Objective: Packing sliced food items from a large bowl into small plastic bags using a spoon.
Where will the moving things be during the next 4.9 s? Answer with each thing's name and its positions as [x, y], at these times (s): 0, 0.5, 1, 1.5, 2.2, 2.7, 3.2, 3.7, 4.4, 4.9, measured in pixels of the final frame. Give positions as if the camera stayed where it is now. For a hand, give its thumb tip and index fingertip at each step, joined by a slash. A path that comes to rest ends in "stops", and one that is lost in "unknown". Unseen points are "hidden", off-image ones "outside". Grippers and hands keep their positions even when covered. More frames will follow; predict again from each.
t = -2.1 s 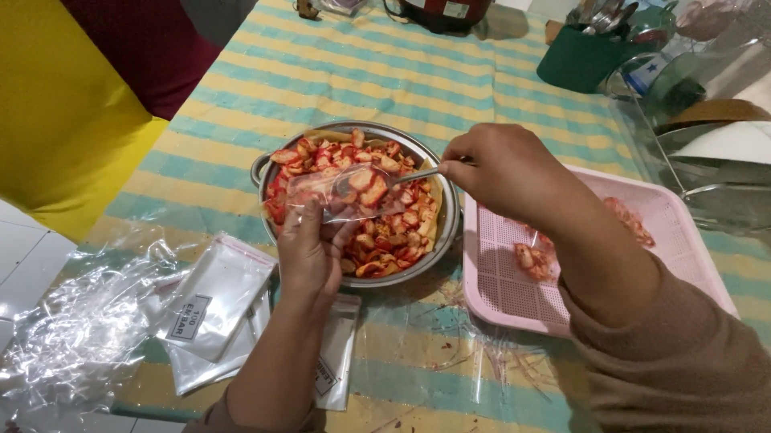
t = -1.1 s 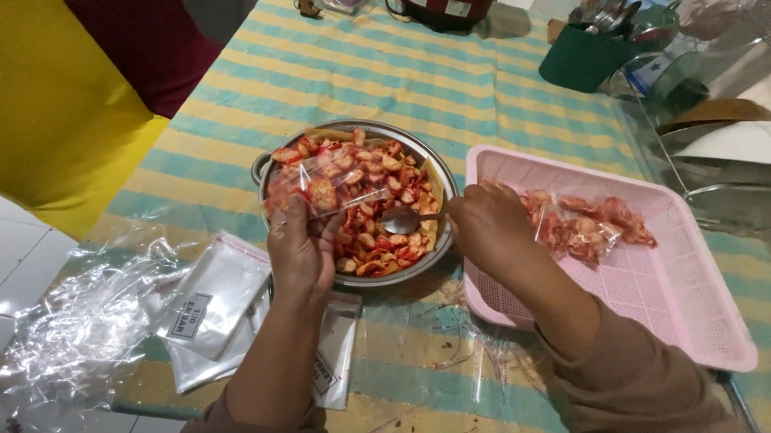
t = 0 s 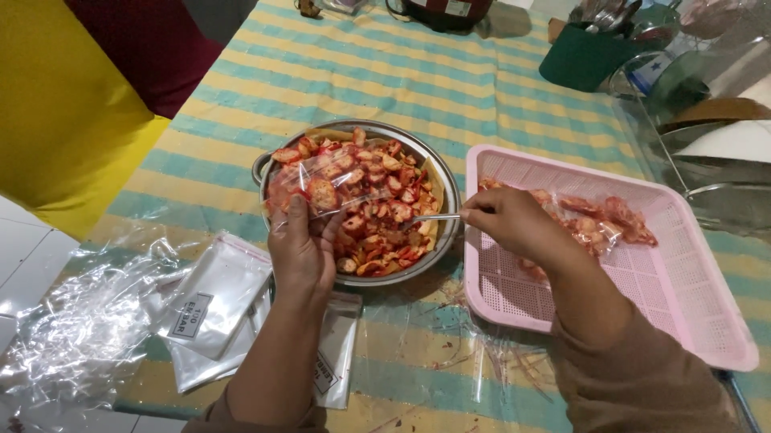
metal spoon: [429, 218] [456, 180] [387, 164] [402, 157] [427, 223] [411, 233] [443, 213] [417, 172] [407, 154] [453, 155]
left hand: [291, 195]/[294, 190] [302, 196]/[291, 184] [307, 198]/[308, 191] [300, 198]/[302, 187] [286, 199]/[285, 186] [292, 199]/[288, 184] [267, 198]/[288, 184] [281, 198]/[307, 186] [282, 200]/[312, 186] [275, 200]/[306, 184]
right hand: [467, 223]/[459, 222] [500, 172]/[496, 187] [425, 156]/[429, 170] [451, 154]/[462, 166] [465, 221]/[467, 223] [447, 235]/[441, 235] [487, 218]/[480, 214] [469, 172]/[463, 173] [456, 161]/[460, 165] [501, 175]/[504, 172]

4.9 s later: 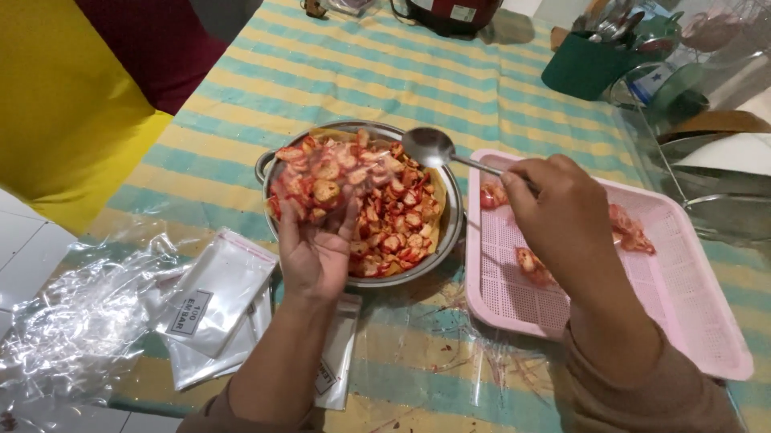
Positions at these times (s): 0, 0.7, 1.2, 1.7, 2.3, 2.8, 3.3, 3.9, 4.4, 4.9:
metal spoon: [458, 159] [417, 232] [422, 225] [428, 217] stops
small clear plastic bag of red slices: [331, 180] [352, 192] [424, 230] [426, 258] [422, 265] [426, 268] [427, 270] [426, 269] [432, 249] [437, 247]
left hand: [280, 198]/[310, 183] [314, 206]/[345, 189] [375, 237]/[387, 200] [399, 246]/[398, 244] [392, 241]/[395, 240] [388, 246]/[394, 241] [390, 250]/[405, 243] [389, 262]/[397, 265] [381, 239]/[392, 247] [413, 264]/[402, 268]
right hand: [505, 180]/[508, 176] [427, 237]/[433, 220] [462, 221]/[461, 216] [445, 236]/[445, 231] [437, 252]/[433, 235] [445, 249]/[442, 237] [447, 261]/[440, 250] [453, 261]/[444, 260] [472, 243]/[465, 247] [470, 241]/[466, 247]

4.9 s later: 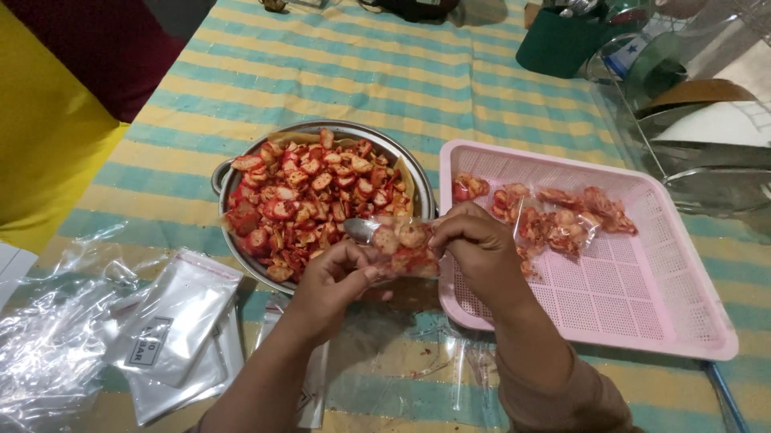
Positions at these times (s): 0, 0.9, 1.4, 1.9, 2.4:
small clear plastic bag of red slices: [400, 249] [397, 250] [385, 241] stops
left hand: [377, 268]/[367, 273] [373, 270]/[359, 277] [356, 263]/[345, 274] [359, 264]/[349, 273] [362, 264]/[349, 256]
right hand: [434, 239]/[429, 247] [435, 247]/[422, 236] [422, 246]/[423, 200] [396, 259]/[402, 214] [417, 257]/[406, 221]

